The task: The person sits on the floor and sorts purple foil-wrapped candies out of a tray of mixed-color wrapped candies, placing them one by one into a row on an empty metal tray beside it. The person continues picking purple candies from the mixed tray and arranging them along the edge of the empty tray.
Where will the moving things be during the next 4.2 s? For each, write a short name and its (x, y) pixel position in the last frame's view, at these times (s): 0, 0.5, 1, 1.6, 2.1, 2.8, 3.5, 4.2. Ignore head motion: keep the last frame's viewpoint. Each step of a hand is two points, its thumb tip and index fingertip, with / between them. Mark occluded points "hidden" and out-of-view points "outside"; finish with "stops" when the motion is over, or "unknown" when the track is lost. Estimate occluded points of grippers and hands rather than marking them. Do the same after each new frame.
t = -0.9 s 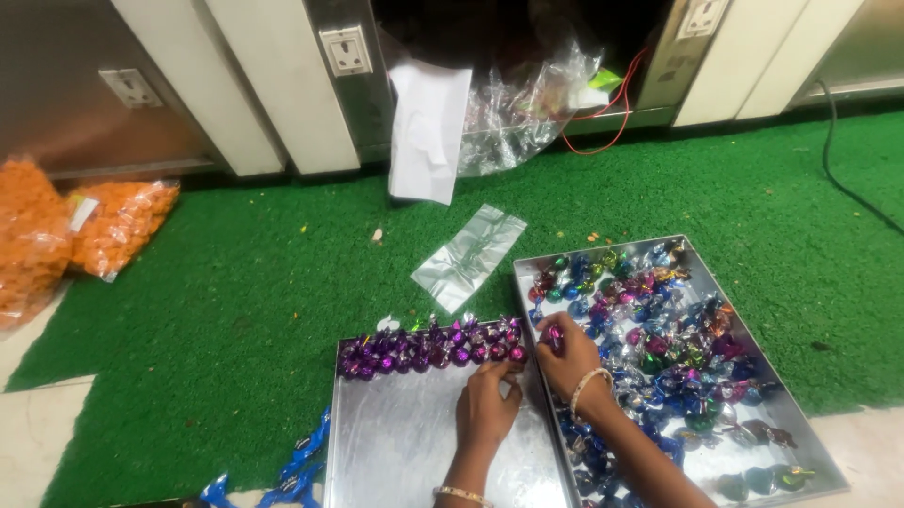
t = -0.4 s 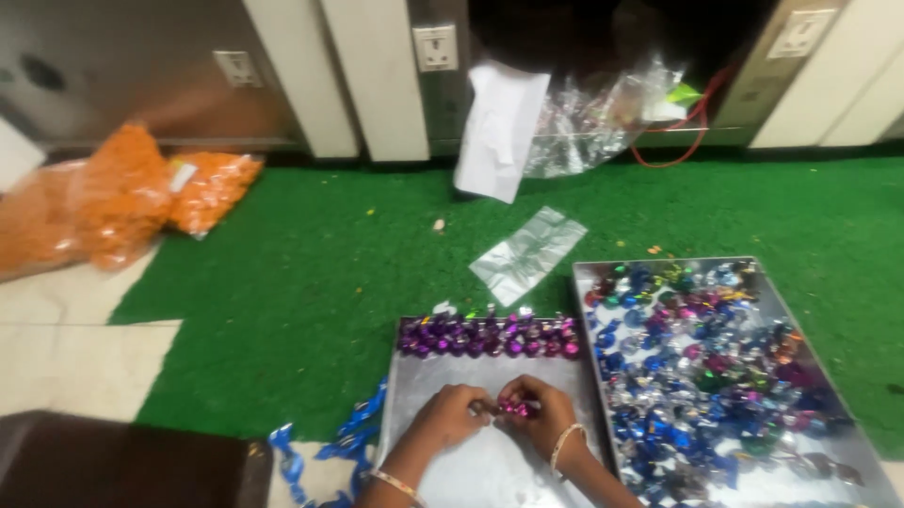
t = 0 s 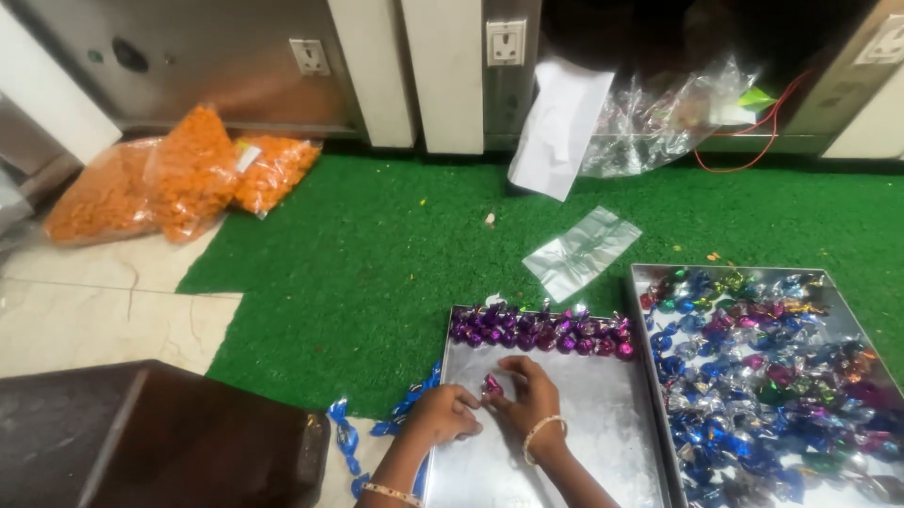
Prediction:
pink-purple foil-wrapped candy: (492, 387) (478, 370) (467, 356) stops
left hand: (478, 433)/(476, 411) (485, 426)/(480, 412) (481, 425)/(477, 414) (534, 406)/(538, 397) (728, 409)/(732, 373) (712, 427)/(734, 380) (740, 371)/(748, 354) (753, 358)/(770, 354)
right hand: (488, 396)/(502, 368) (479, 378)/(487, 379) (474, 381)/(481, 373) (559, 401)/(553, 399) (750, 393)/(755, 370) (765, 438)/(750, 379) (840, 373)/(827, 356) (798, 389)/(816, 369)

